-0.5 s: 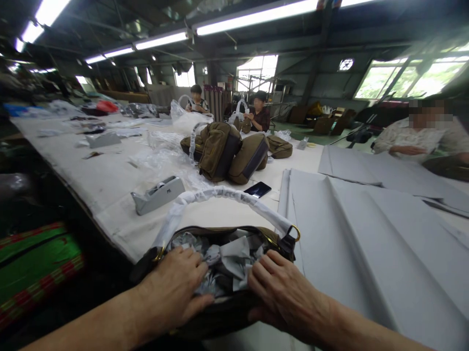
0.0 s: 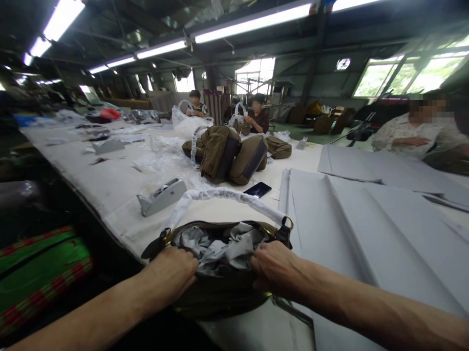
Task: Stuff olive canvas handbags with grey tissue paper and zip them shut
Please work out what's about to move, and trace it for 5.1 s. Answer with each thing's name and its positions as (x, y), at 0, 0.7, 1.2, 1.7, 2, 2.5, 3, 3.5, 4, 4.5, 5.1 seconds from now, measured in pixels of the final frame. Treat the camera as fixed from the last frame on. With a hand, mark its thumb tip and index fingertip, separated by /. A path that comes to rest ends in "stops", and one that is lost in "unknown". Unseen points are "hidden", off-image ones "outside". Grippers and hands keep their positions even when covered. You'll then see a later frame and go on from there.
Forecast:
olive canvas handbag: (222, 271) (219, 265) (216, 261) (217, 261) (218, 262) (220, 263) (218, 265) (218, 264) (220, 268) (215, 280) (214, 292)
crumpled grey tissue paper: (220, 249) (199, 246) (211, 242) (216, 238) (213, 249) (212, 252) (211, 250) (205, 249) (207, 250) (189, 251) (186, 263)
left hand: (191, 273)/(189, 275) (187, 274)/(185, 264) (199, 268)/(199, 273) (244, 273)/(244, 250) (274, 266)/(276, 261) (267, 276)/(271, 264) (251, 274)/(254, 270) (242, 264)/(245, 267) (243, 278)/(239, 280) (239, 266)/(236, 271) (248, 294)/(248, 285)
right hand: (256, 285)/(262, 275) (217, 257)/(224, 250) (231, 279)/(241, 260) (275, 233)/(271, 228) (281, 260)/(280, 238) (288, 260)/(285, 244) (266, 241)/(275, 237) (254, 231)/(252, 232) (252, 234)/(250, 234) (258, 277)/(255, 263) (282, 310)/(272, 280)

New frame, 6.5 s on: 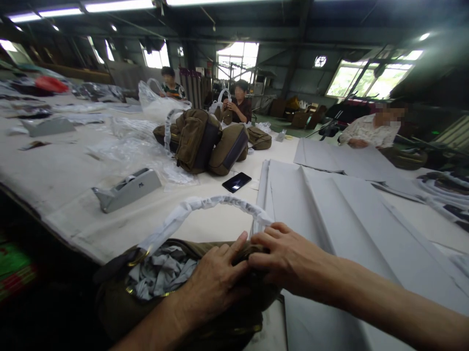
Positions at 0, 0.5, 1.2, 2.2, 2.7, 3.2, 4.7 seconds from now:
olive canvas handbag: (187, 294) (183, 294) (185, 294) (196, 298) (195, 299) (203, 299) (216, 275)
crumpled grey tissue paper: (161, 273) (160, 274) (164, 279) (164, 279) (155, 263) hidden hidden
left hand: (248, 290)/(254, 268) (233, 281)/(233, 287) (265, 273)/(268, 263) (246, 267)/(250, 273) (185, 283)/(192, 285) (163, 278)/(161, 288) (145, 268)/(146, 255)
right hand: (263, 282)/(256, 270) (254, 276)/(256, 271) (268, 271)/(266, 264) (268, 273)/(270, 265) (266, 268)/(273, 268) (274, 260)/(280, 266) (169, 261)/(154, 268)

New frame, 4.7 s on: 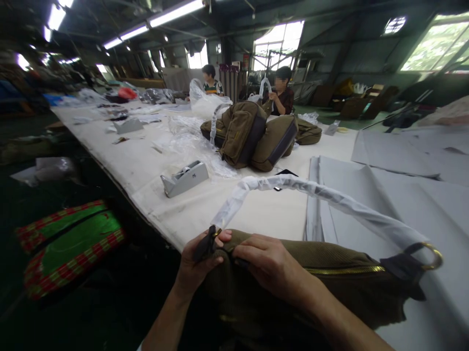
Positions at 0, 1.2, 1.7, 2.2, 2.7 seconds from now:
olive canvas handbag: (304, 288) (255, 222) (247, 220) (247, 213) (252, 201)
left hand: (221, 258)/(221, 245) (241, 237)/(243, 210) (237, 212)/(231, 192) (223, 207)/(212, 193) (143, 145)/(166, 170)
right hand: (247, 257)/(233, 262) (315, 216)/(303, 186) (251, 190)/(251, 179) (254, 184)/(253, 172) (374, 138)/(343, 163)

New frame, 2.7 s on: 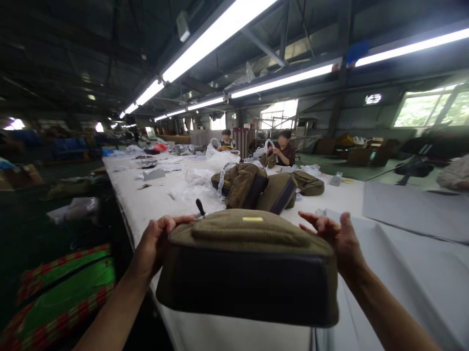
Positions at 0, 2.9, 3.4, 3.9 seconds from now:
olive canvas handbag: (248, 265) (334, 199) stops

